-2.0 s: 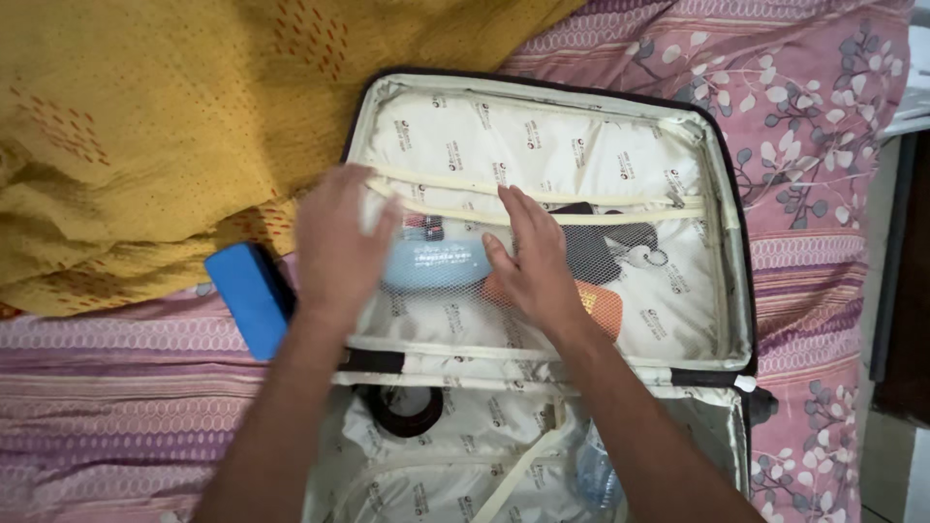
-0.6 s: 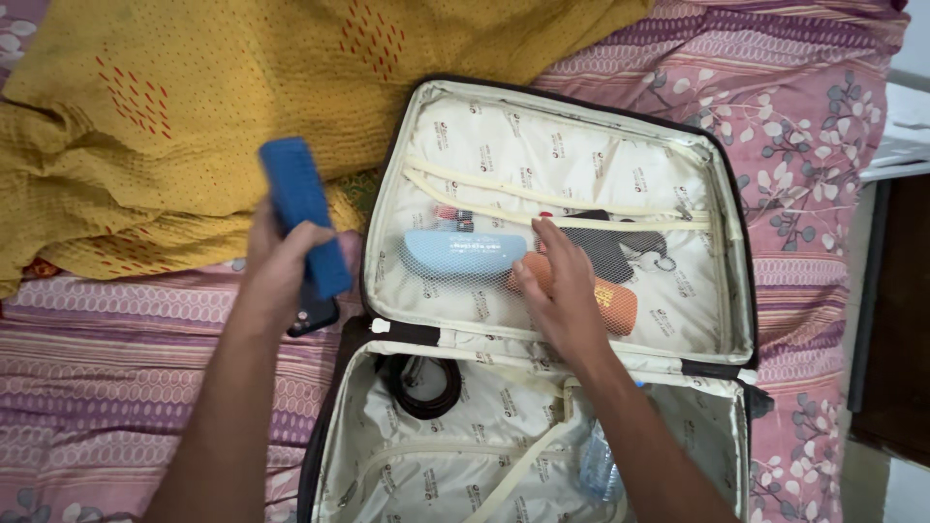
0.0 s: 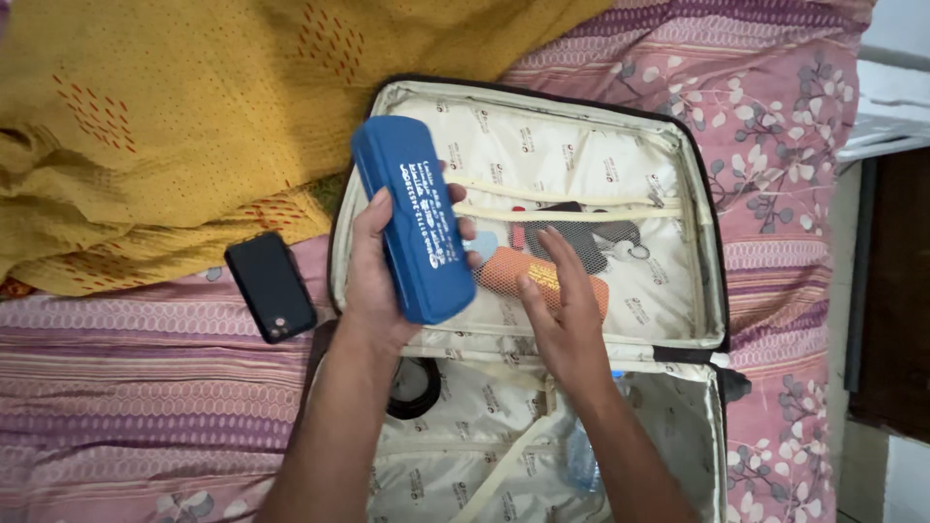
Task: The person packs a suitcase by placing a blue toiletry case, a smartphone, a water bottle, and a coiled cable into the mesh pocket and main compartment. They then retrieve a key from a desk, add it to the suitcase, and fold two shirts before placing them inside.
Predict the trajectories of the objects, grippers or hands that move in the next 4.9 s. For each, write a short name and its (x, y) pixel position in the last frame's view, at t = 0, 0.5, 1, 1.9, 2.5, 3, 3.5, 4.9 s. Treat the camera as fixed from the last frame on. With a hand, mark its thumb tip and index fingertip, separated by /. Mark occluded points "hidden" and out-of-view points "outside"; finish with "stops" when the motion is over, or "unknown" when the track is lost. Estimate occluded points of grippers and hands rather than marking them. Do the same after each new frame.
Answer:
dark blue glasses case: (414, 221) (501, 263) (467, 303) (490, 304) (600, 240) (603, 206) (580, 172) (557, 164)
left hand: (376, 194)/(436, 174) (456, 238)/(517, 220) (353, 285)/(400, 266) (381, 295)/(422, 278) (426, 265)/(445, 247) (386, 195)/(397, 183) (437, 188)/(438, 173) (446, 220)/(446, 212)
right hand: (525, 280)/(544, 234) (516, 349)/(539, 284) (524, 346)/(556, 268) (543, 336)/(570, 262) (654, 260)/(665, 228) (653, 227)/(659, 199) (627, 192)/(635, 163) (588, 168)/(602, 134)

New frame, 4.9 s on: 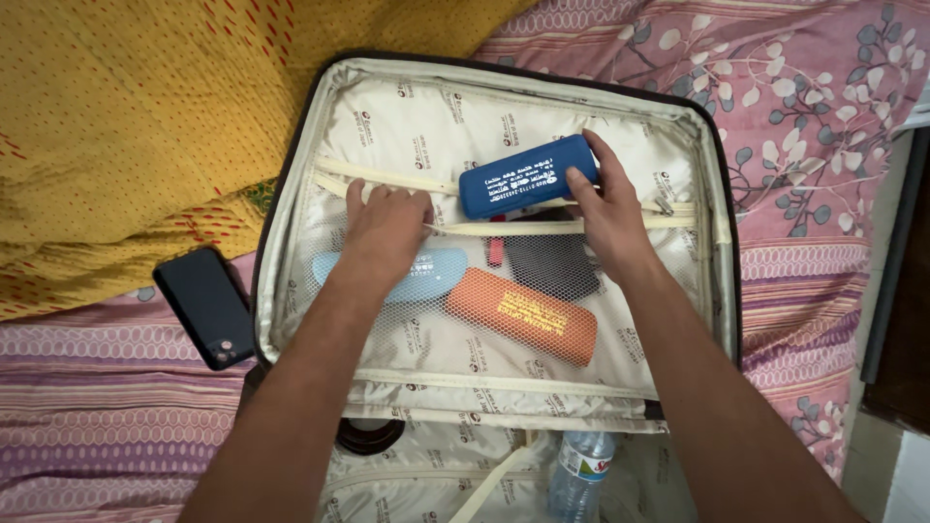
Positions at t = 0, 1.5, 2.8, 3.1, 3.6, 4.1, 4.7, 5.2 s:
dark blue glasses case: (529, 177) (458, 244) stops
red nail polish bottle: (343, 257) (343, 257) (459, 179) (467, 183) (477, 175) (473, 160) (538, 283) (474, 475)
orange-red nail polish bottle: (371, 244) (371, 244) (371, 244) (371, 244) (371, 244) (435, 179) (445, 195) (447, 439)
left hand: (425, 234)/(426, 226) (449, 217)/(442, 200) (455, 206)/(443, 185) (458, 210)/(437, 181) (456, 208)/(430, 174) (427, 168)/(425, 167) (441, 226)/(432, 194) (455, 466)/(440, 442)
right hand: (571, 173)/(586, 133) (500, 221)/(497, 230) (466, 182)/(457, 171) (488, 196)/(473, 180) (492, 180)/(483, 167) (465, 182)/(462, 154) (535, 284)/(540, 250) (467, 478)/(468, 443)

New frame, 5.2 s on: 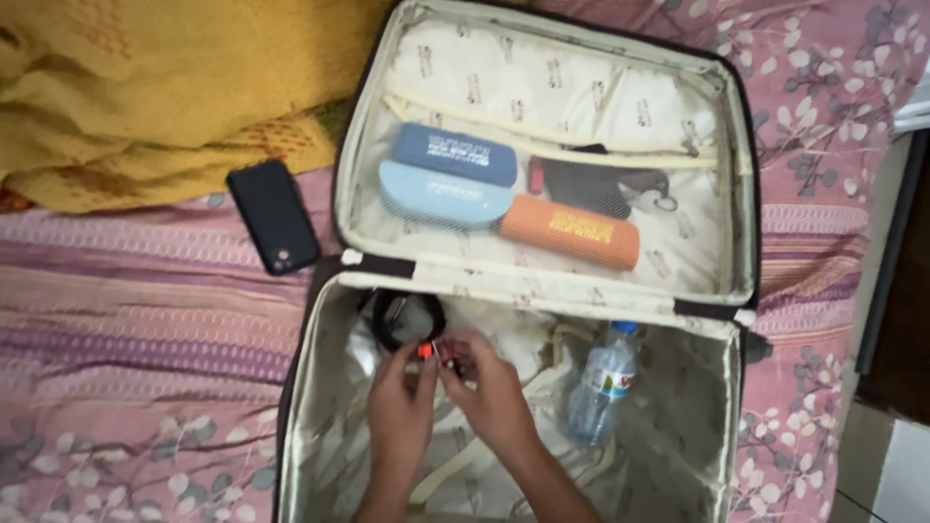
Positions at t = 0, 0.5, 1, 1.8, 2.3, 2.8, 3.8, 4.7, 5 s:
black phone case: (273, 216) (273, 216) (273, 216) (273, 216) (273, 216) (277, 191) (280, 191) outside outside
red nail polish bottle: (449, 359) (452, 330) hidden hidden hidden hidden hidden hidden hidden
orange-red nail polish bottle: (424, 353) (426, 317) hidden hidden hidden hidden hidden hidden hidden
left hand: (431, 360)/(418, 342) (427, 320)/(419, 305) (434, 322)/(431, 317) (434, 299)/(419, 284) (250, 166)/(247, 169) (285, 194)/(269, 191) (272, 220)/(273, 218) outside/(306, 517) outside
right hand: (442, 367)/(445, 338) (447, 334)/(454, 312) (447, 330)/(447, 308) (448, 328)/(447, 302) (437, 328)/(445, 305) (347, 251)/(352, 207) (309, 197)/(329, 141) outside outside

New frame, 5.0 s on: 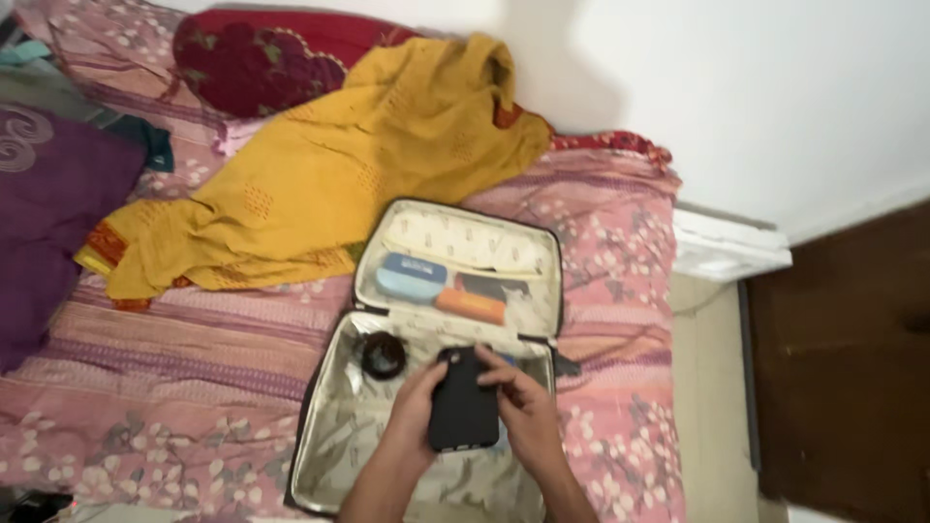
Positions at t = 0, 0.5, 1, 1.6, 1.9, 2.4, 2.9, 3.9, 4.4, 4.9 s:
black phone case: (464, 400) (528, 430) (553, 471) (524, 472) (522, 495) (514, 518) (499, 505) (515, 475) (511, 476) (497, 479)
left hand: (443, 366)/(458, 353) (515, 407)/(518, 379) (545, 501)/(540, 476) (517, 491)/(513, 470) (512, 510)/(508, 491) outside/(503, 521) (496, 521)/(489, 506) (500, 484)/(497, 473) (499, 489)/(493, 482) (476, 474)/(476, 470)
right hand: (494, 389)/(483, 372) (558, 483)/(540, 455) outside/(585, 497) outside/(582, 517) outside outside outside (526, 513)/(534, 491) (523, 506)/(533, 486) (515, 518)/(525, 497)

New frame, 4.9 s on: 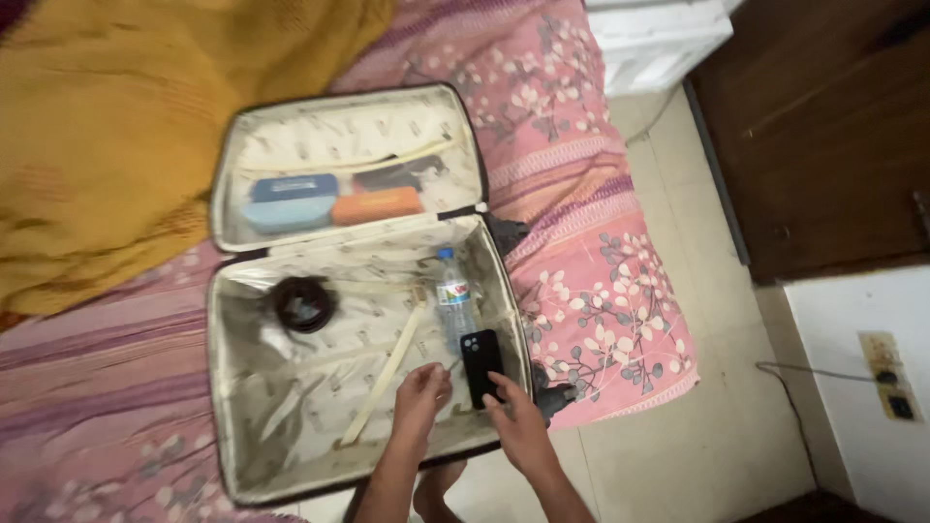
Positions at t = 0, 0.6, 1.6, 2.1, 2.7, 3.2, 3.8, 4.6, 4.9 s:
left hand: (438, 370)/(441, 367) (410, 478)/(419, 463) outside outside outside outside outside unknown
right hand: (487, 397)/(494, 373) (496, 495)/(491, 457) (313, 515)/(299, 480) outside outside outside outside unknown

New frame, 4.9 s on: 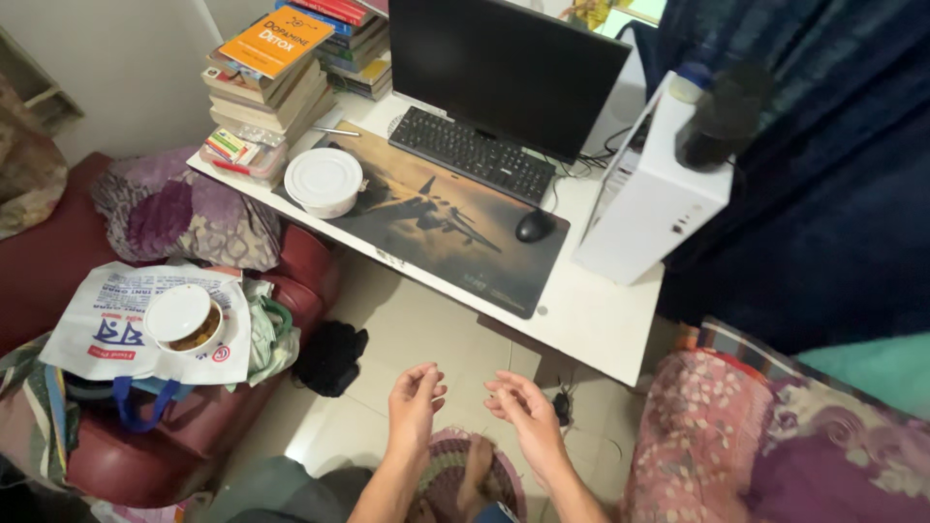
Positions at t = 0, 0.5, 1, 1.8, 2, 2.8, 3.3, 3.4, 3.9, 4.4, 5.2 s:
bunch of keys: hidden (360, 217) (360, 217) (362, 236) (377, 225) (436, 127) (505, 149) (500, 145) (464, 58) (398, 70) (406, 119)
silver chain bracelet: hidden (375, 140) (375, 140) (375, 140) (375, 140) (375, 140) (375, 140) (375, 140) (375, 140) (375, 140) (333, 69)
left hand: (433, 371)/(435, 367) (437, 328)/(413, 321) (408, 268)/(383, 272) (398, 263)/(378, 274) (412, 263)/(390, 262) (469, 306)/(466, 289) (428, 292)/(429, 286) (402, 275)/(404, 273) (363, 226)/(357, 230) (353, 218)/(344, 215) (357, 206)/(347, 211)
right hand: (503, 391)/(497, 375) (487, 351)/(480, 341) (500, 335)/(494, 325) (501, 330)/(497, 319) (498, 331)/(493, 321) (500, 323)/(497, 289) (483, 329)/(483, 318) (484, 323)/(483, 312) (478, 277)/(479, 271) (459, 247)/(460, 241) (472, 247)/(473, 244)

